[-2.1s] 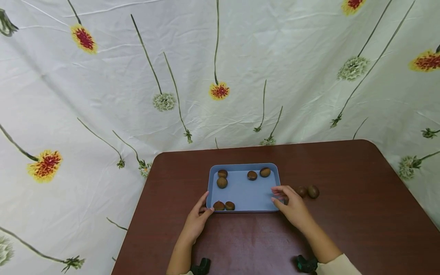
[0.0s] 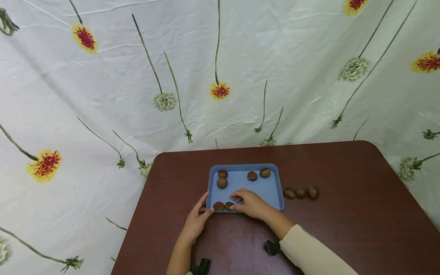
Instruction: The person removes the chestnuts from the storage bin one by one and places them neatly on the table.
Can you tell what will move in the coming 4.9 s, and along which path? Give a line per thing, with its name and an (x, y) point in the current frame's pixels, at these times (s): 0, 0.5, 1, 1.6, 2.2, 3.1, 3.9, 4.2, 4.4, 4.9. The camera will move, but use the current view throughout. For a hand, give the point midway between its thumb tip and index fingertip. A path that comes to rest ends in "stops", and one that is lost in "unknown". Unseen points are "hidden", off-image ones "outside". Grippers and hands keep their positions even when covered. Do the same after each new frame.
brown chestnut: (229, 205) (230, 205) (232, 203) (237, 197) (240, 196) (257, 196) (293, 187) (304, 186) (312, 185) (326, 186)
right hand: (221, 201) (220, 203) (221, 202) (226, 196) (229, 196) (246, 195) (283, 185) (294, 184) (302, 183) (317, 183)

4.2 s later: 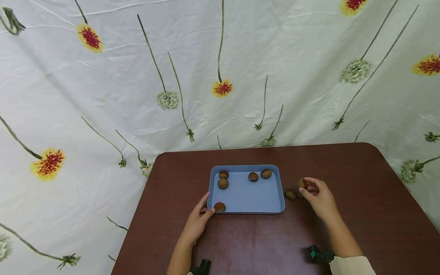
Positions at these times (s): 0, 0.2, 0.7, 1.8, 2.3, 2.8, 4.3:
brown chestnut: (302, 184) (310, 183) (324, 186) (326, 193) stops
right hand: (293, 182) (301, 182) (315, 183) (317, 191) (317, 191) (320, 189) (285, 183)

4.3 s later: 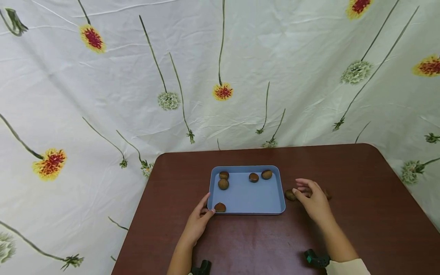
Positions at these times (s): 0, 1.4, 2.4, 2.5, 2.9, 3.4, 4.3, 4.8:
brown chestnut: (220, 207) (220, 207) (220, 207) (220, 207) (219, 207) (221, 205) (226, 200) (233, 193)
right hand: (285, 183) (237, 199) (213, 203) (212, 203) (210, 204) (211, 203) (216, 199) (223, 190)

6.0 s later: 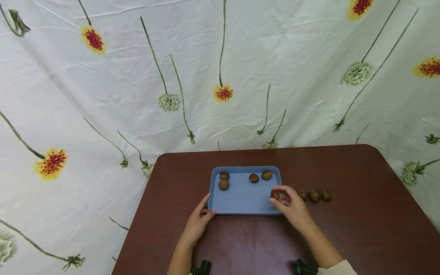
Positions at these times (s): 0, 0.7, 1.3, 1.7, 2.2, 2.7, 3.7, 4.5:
brown chestnut: (275, 196) (294, 206) (296, 213) (293, 211) stops
right hand: (262, 194) (282, 203) (284, 211) (284, 210) (284, 210) (285, 204) (270, 191) (263, 181)

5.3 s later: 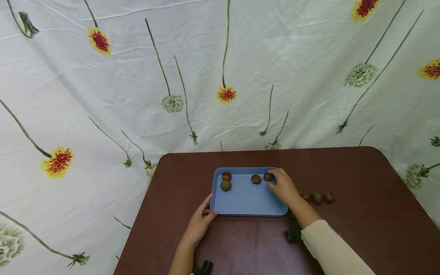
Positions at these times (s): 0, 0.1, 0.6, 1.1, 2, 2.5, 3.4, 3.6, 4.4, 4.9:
brown chestnut: (269, 176) (269, 176) (270, 178) (268, 183) (271, 181) (281, 182) (305, 195) (308, 199) (310, 211) (310, 210)
right hand: (259, 177) (258, 177) (258, 178) (256, 182) (259, 180) (268, 181) (294, 193) (295, 197) (297, 210) (298, 209)

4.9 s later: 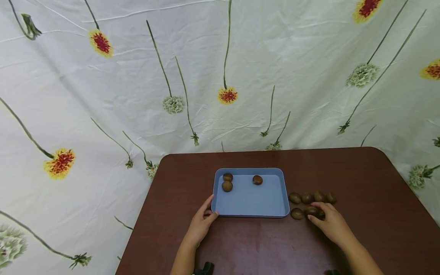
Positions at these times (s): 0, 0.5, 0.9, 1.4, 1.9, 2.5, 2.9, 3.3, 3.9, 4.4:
right hand: (300, 210) (301, 210) (304, 209) (304, 201) (295, 196) (279, 192) (267, 188) (258, 182) (249, 179) (247, 179)

